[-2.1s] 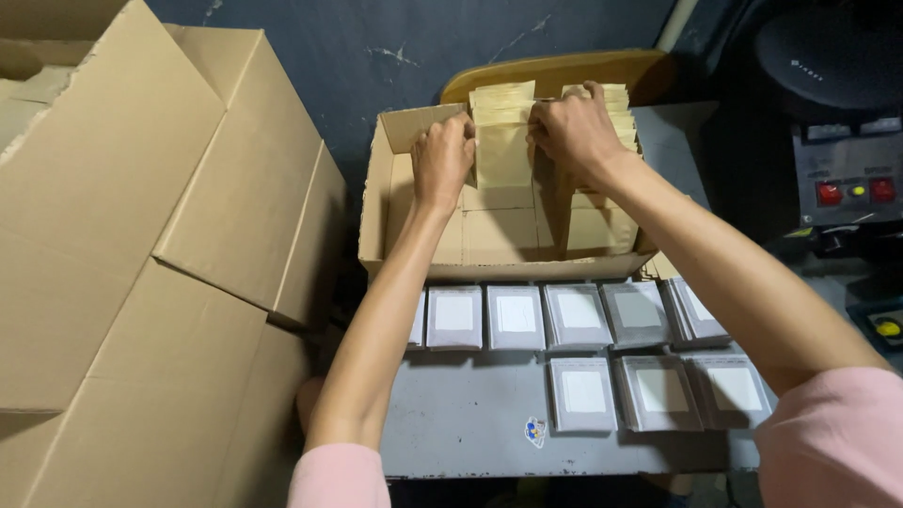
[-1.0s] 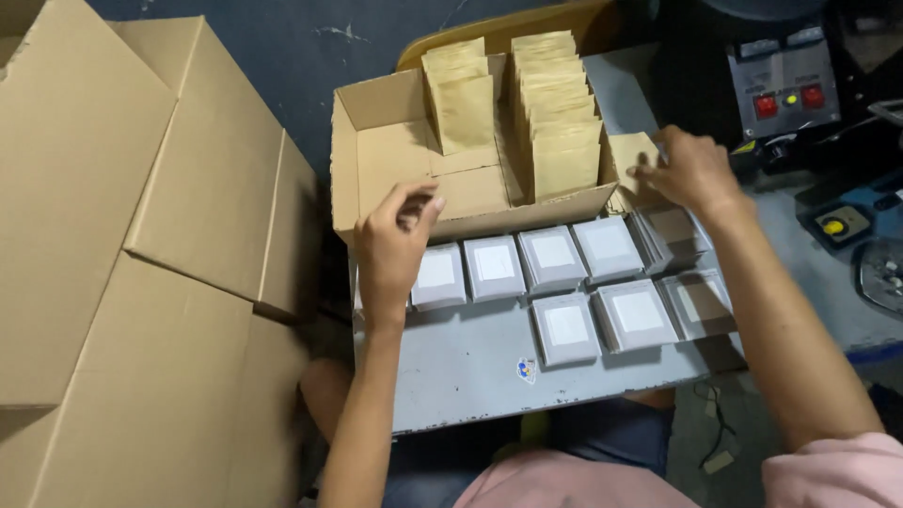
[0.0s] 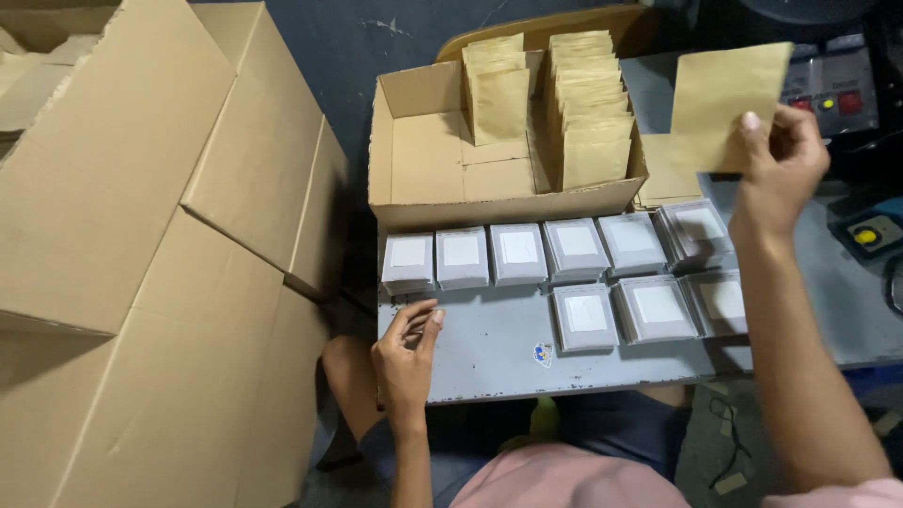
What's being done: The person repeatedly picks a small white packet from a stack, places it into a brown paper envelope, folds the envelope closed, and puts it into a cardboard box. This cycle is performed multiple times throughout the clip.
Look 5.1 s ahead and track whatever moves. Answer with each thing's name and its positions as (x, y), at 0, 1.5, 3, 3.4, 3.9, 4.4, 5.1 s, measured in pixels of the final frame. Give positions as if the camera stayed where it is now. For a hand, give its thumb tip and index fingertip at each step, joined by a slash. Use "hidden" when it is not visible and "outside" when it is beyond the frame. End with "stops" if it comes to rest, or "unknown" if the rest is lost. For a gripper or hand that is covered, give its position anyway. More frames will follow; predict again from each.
brown paper envelope: (727, 109) (466, 332) (437, 331) (443, 330) (444, 333) (458, 341) (452, 341)
left hand: (442, 317)/(435, 304) (429, 351)/(397, 320) (396, 341)/(394, 335) (402, 341)/(395, 335) (427, 346)/(415, 333) (428, 352)/(429, 339) (403, 348)/(406, 347)
right hand: (749, 119)/(759, 111) (523, 327)/(526, 307) (479, 331)/(481, 333) (483, 335)/(482, 324) (482, 347)/(482, 330) (475, 358)/(469, 359) (483, 366)/(466, 354)

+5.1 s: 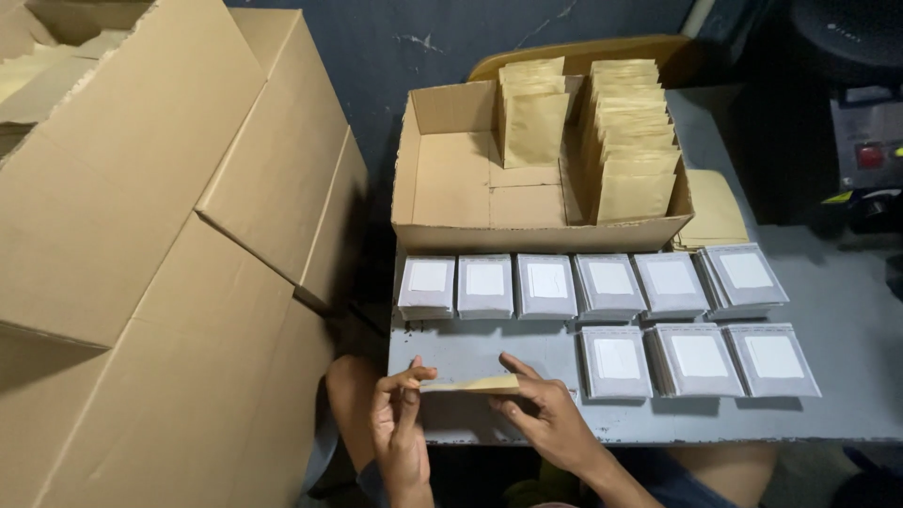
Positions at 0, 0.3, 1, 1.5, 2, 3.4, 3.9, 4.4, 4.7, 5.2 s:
brown paper envelope: (470, 384) (487, 375) (489, 376) (489, 368) (454, 380) (440, 386) (443, 385) (439, 385) (425, 384) (407, 385)
small white packet: (617, 360) (617, 360) (617, 360) (617, 360) (617, 360) (617, 360) (619, 377) (567, 381) (534, 379) (498, 385)
left hand: (416, 389)/(420, 387) (436, 388)/(434, 378) (436, 382)/(436, 381) (421, 385)/(414, 363) (484, 407)/(410, 350) (457, 411)/(392, 361) (459, 414)/(400, 358) (448, 399)/(393, 362) (429, 387)/(380, 367) (425, 383)/(362, 373)
right hand: (501, 413)/(483, 399) (512, 390)/(506, 362) (516, 391)/(506, 379) (514, 403)/(506, 376) (491, 485)/(467, 400) (622, 405)/(616, 383) (635, 424)/(634, 393) (583, 407)/(592, 367) (524, 394)/(543, 380) (497, 395)/(505, 387)

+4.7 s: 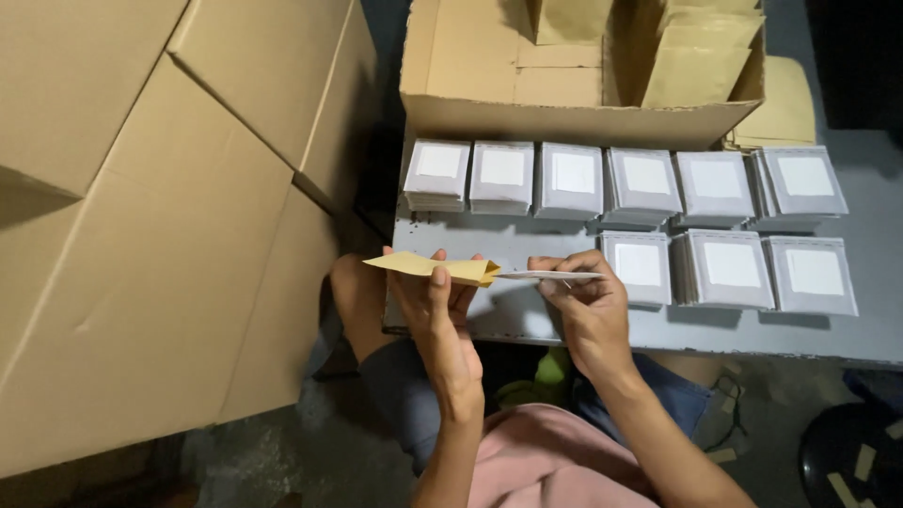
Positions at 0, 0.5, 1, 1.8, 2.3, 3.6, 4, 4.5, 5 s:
brown paper envelope: (433, 267) (414, 267) (433, 269) (456, 277) (448, 279) (472, 285) (549, 263) (526, 288) (575, 297)
small white packet: (550, 275) (510, 278) (500, 280) (499, 288) (490, 287) hidden hidden hidden hidden
left hand: (438, 266)/(384, 249) (434, 262)/(365, 253) (460, 270)/(379, 253) (486, 291)/(403, 262) (478, 289)/(395, 266) (453, 306)/(436, 264) (454, 318)/(465, 262) (499, 282)/(504, 274) (547, 285)/(539, 271)
right hand: (539, 286)/(563, 272) (510, 285)/(521, 278) (503, 285)/(510, 278) (515, 303)/(514, 284) (510, 307)/(510, 288) (507, 316)/(564, 260) (561, 284)/(565, 258) (552, 335)/(537, 317) (604, 355)/(603, 343)

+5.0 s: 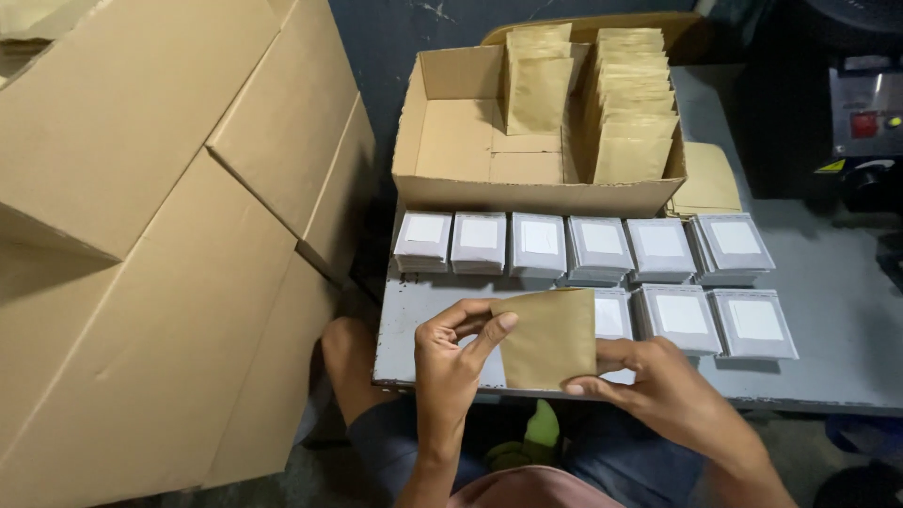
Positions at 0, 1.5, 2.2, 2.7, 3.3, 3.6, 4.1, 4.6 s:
brown paper envelope: (546, 339) (546, 109) (541, 102) stops
brown paper envelope: (708, 178) (708, 178) (708, 178) (708, 178) (708, 178) (708, 178) (707, 159) (715, 131)
left hand: (518, 322)/(512, 312) (520, 81)/(521, 74) (503, 68)/(508, 51) (504, 91)/(502, 67) (482, 192)/(475, 166) (464, 275)/(458, 257) (462, 297)/(457, 282) (479, 300)/(474, 286)
right hand: (573, 391)/(573, 381) (586, 84)/(581, 72) (576, 67)/(571, 52) (601, 48)/(600, 33) (740, 133)/(752, 115) (697, 191)/(739, 165) (703, 181)/(747, 135) (707, 177)/(720, 156)

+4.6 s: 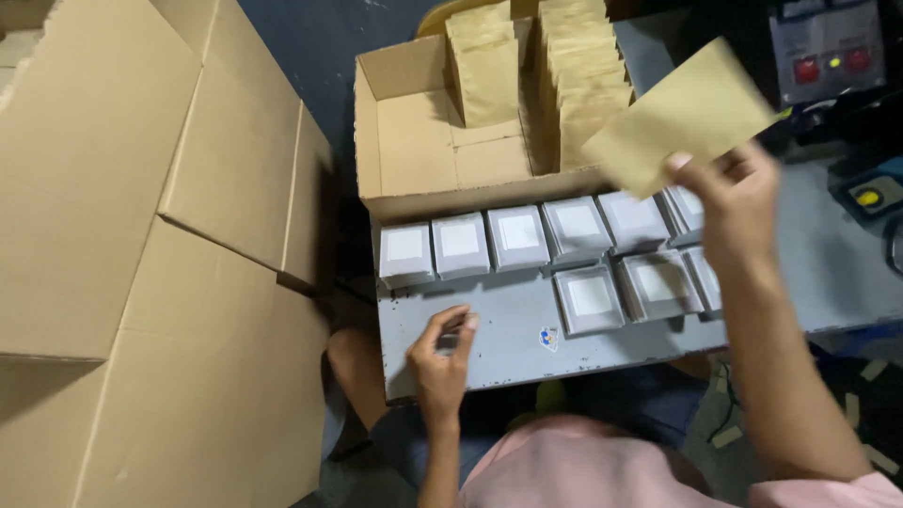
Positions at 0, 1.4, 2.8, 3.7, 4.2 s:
brown paper envelope: (680, 119) (434, 332) (431, 317) (425, 311) (430, 309)
left hand: (476, 324)/(467, 310) (409, 340)/(394, 321) (401, 328)/(409, 321) (410, 323)/(410, 320) (397, 323)/(405, 319)
right hand: (680, 168)/(689, 141) (489, 330)/(496, 297) (485, 326)/(489, 311) (481, 315)/(483, 317) (486, 317)/(484, 317)

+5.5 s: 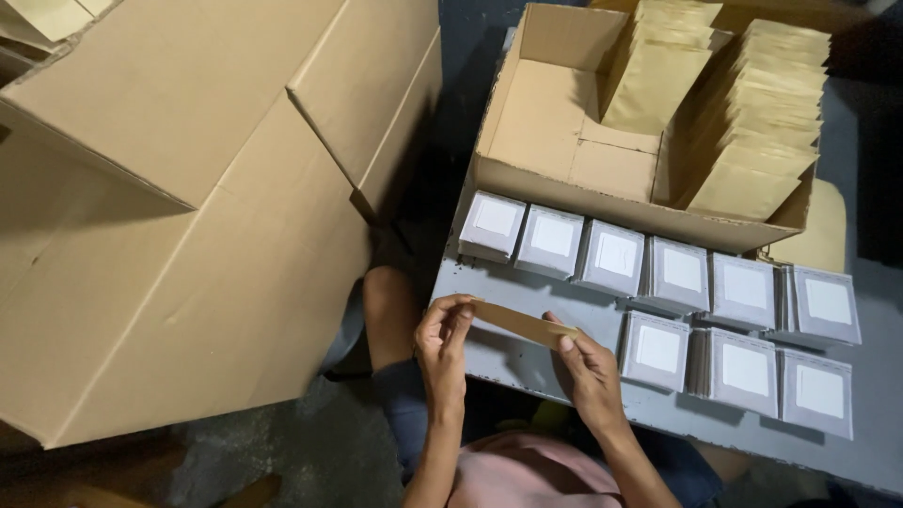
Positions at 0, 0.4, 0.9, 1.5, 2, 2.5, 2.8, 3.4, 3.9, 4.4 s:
brown paper envelope: (522, 325) (532, 321) (508, 311) (490, 303) (493, 305) (496, 307) (501, 311) (519, 313) (522, 319) (527, 323)
small white packet: (656, 350) (656, 350) (656, 350) (656, 350) (656, 350) (657, 353) (622, 342) (585, 343) (558, 336) hidden
left hand: (472, 309)/(476, 302) (477, 316)/(463, 279) (535, 345)/(479, 281) (521, 326)/(445, 279) (521, 331)/(447, 279) (525, 333)/(455, 279) (517, 334)/(464, 288) (523, 320)/(483, 291) (548, 335)/(471, 299) (557, 343)/(477, 298)
right hand: (562, 341)/(545, 322) (554, 354)/(543, 334) (520, 387)/(526, 331) (635, 402)/(651, 353) (645, 403)/(639, 365) (692, 390)/(704, 373) (644, 374)/(665, 326) (594, 360)/(606, 354) (575, 357)/(577, 335) (564, 362)/(565, 337)

